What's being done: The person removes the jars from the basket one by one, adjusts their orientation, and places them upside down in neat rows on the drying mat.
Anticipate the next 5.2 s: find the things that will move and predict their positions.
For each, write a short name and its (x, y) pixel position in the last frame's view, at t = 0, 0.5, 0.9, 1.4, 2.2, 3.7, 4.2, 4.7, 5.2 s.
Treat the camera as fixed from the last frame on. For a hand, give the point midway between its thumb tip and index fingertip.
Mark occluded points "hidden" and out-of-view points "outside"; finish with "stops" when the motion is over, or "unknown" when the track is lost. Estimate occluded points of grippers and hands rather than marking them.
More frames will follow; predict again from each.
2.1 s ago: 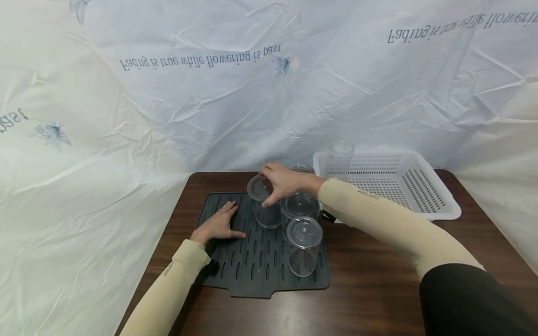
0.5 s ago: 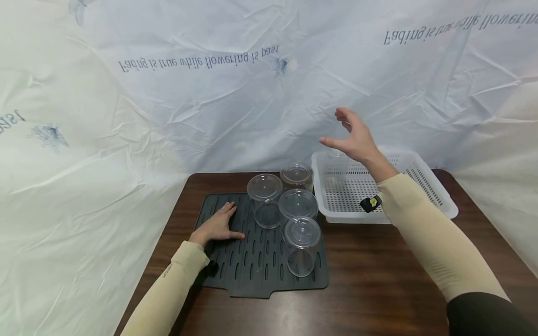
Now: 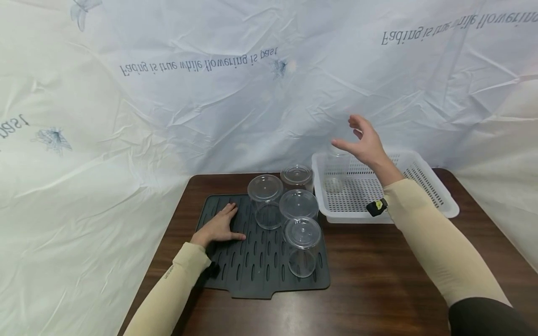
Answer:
tall clear plastic jar: (337, 167) (337, 167) (337, 167) (337, 167) (336, 166) (342, 167) (348, 165) (347, 154) (338, 149)
right hand: (346, 127) (349, 136) (348, 142) (348, 147) (341, 151) (342, 153) (345, 155) (343, 149) (330, 142)

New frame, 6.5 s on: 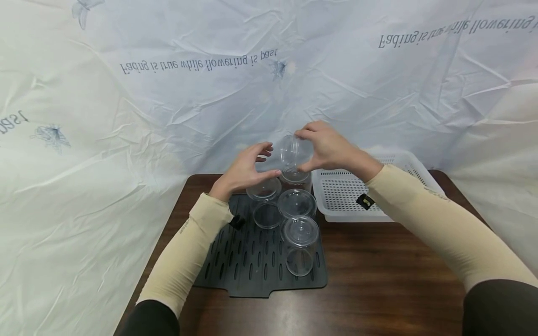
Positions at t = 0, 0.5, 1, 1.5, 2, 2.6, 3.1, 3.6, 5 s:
right hand: (297, 153) (291, 158) (286, 164) (284, 161) (288, 146) (317, 117) (335, 117) (338, 129) (333, 140)

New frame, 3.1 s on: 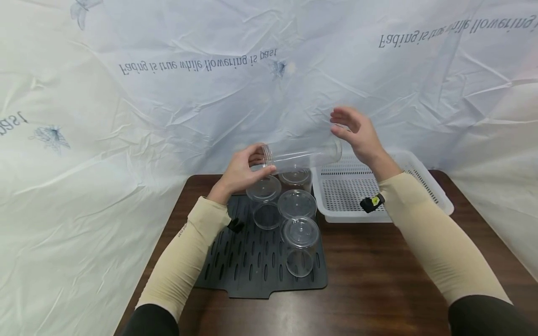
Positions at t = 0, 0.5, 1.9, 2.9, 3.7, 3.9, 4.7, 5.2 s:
tall clear plastic jar: (303, 154) (302, 153) (302, 155) (304, 148) (295, 160) (292, 163) (282, 179) (276, 194)
left hand: (274, 157) (272, 156) (273, 156) (251, 166) (240, 185) (240, 189) (238, 199) (236, 204)
right hand: (335, 117) (338, 129) (333, 141) (338, 128) (322, 137) (317, 140) (299, 157) (283, 175)

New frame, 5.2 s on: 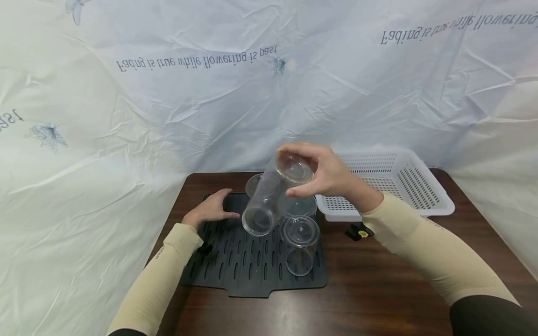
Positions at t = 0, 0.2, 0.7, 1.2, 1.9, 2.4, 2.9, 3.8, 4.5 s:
tall clear plastic jar: (276, 193) (273, 200) (268, 214) (266, 222) (266, 226) (268, 229) (268, 230) (268, 234) (269, 235)
left hand: (236, 203) (236, 205) (234, 210) (235, 213) stops
right hand: (284, 174) (277, 182) (265, 199) (260, 212) (258, 215) (260, 219) stops

